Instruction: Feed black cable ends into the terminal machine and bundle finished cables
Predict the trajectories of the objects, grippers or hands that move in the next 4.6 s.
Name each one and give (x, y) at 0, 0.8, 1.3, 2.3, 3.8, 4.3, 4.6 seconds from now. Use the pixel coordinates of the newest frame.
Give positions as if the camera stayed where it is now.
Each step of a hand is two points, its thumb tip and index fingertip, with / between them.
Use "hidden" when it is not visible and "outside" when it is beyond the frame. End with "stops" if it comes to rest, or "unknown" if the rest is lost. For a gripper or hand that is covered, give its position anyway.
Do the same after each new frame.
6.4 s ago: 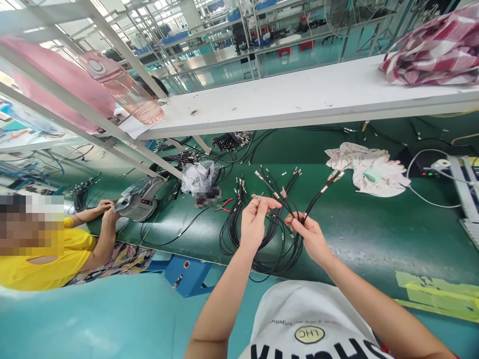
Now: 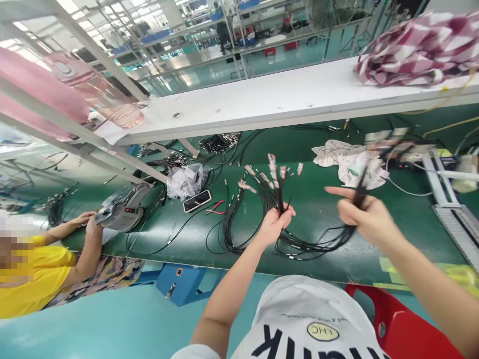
black cable bundle with metal terminals: (314, 242) (299, 229) (297, 230) (288, 226) (299, 228) (291, 224) (287, 225)
left hand: (291, 212)/(293, 215) (296, 228)/(292, 215) (298, 226)/(288, 229) (268, 214)/(281, 205) (274, 207)/(280, 212) (277, 207)/(277, 217) unknown
right hand: (340, 203)/(332, 191) (291, 210)/(286, 197) (287, 206)/(283, 203) (277, 218)/(279, 207) (297, 193)/(295, 199) (287, 203)/(286, 202) (275, 211)/(277, 212)

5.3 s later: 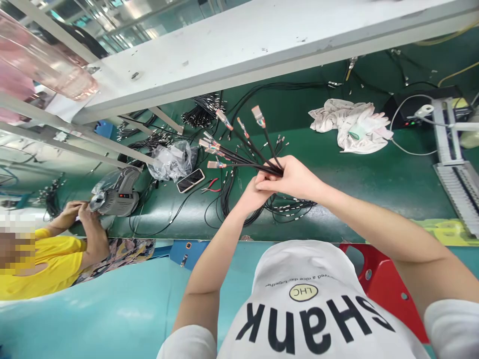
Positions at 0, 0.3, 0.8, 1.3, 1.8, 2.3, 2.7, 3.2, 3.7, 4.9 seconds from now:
black cable bundle with metal terminals: (278, 197) (281, 197) (271, 189) (297, 205) (307, 208) (318, 192) (323, 179) (323, 179) (317, 183) (317, 183)
red-handled pliers: (210, 185) (210, 185) (210, 185) (210, 185) (210, 185) (210, 185) (210, 185) (210, 185) (210, 185) (187, 198)
left hand: (283, 184)/(276, 182) (281, 178)/(275, 185) (280, 162)/(271, 142) (274, 159)/(267, 147) (340, 193)/(328, 147) (311, 185)/(304, 178) (318, 168)/(317, 158) (315, 168)/(308, 156) unknown
right hand: (259, 186)/(261, 181) (263, 167)/(268, 170) (273, 174)/(286, 185) (323, 174)/(315, 178) (297, 186)/(292, 191) (322, 177)/(322, 181) (338, 171)/(334, 165) (336, 172)/(334, 165) (275, 196)/(277, 190) (232, 203)/(236, 191)

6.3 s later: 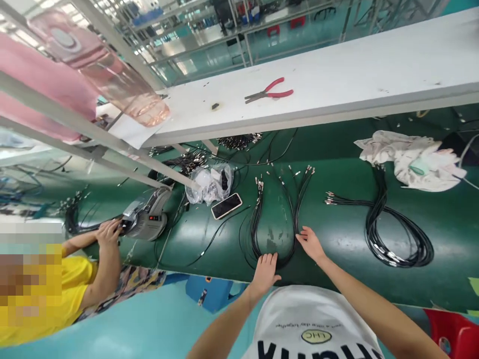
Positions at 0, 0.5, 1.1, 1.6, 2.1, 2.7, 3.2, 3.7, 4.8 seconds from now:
black cable bundle with metal terminals: (277, 244) (279, 238) (279, 260) (279, 255) (280, 259) (279, 257) (280, 258) stops
left hand: (285, 276)/(282, 259) (272, 269)/(274, 259) (275, 244)/(278, 239) (262, 229)/(254, 222) (262, 244)/(261, 241) (239, 253)/(240, 247) (221, 260)/(217, 256) (239, 256)/(240, 247) (252, 256)/(262, 255)
right hand: (298, 235)/(301, 228) (293, 216)/(289, 219) (292, 244)/(289, 240) (300, 230)/(298, 226) unknown

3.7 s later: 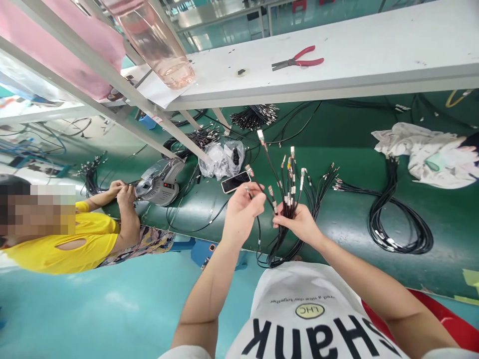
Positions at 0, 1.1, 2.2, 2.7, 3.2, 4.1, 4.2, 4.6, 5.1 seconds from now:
left hand: (263, 194)/(262, 191) (272, 199)/(279, 203) (249, 182)/(253, 182) (268, 192)/(266, 195) (270, 193)/(274, 199) (285, 199)/(278, 206) (282, 197)/(277, 203) (286, 206)/(284, 206) (285, 204)/(281, 206)
right hand: (274, 222)/(278, 215) (275, 220)/(276, 225) (268, 241)/(266, 236) (278, 223)/(270, 223) (283, 216)/(277, 216) (275, 220)/(275, 218) (272, 224)/(273, 224) (275, 227)/(278, 230) (280, 215)/(279, 211)

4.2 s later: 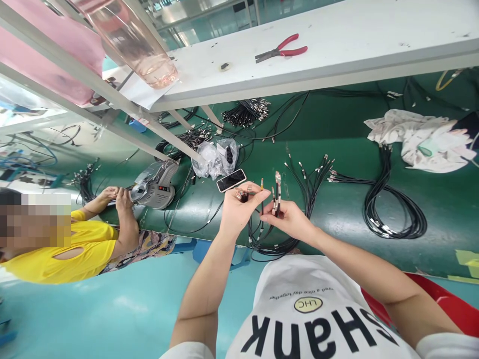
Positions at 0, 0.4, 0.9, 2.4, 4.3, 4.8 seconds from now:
black cable bundle with metal terminals: (274, 229) (274, 230) (275, 230) (256, 234) (216, 205) (215, 211)
left hand: (268, 192)/(264, 198) (274, 200)/(272, 200) (272, 199)/(269, 200) (246, 193)/(250, 195) unknown
right hand: (262, 219)/(264, 219) (265, 222)/(269, 225) (268, 210)/(268, 206) (260, 216)/(257, 219) (208, 210)/(210, 202) (210, 218)/(213, 213)

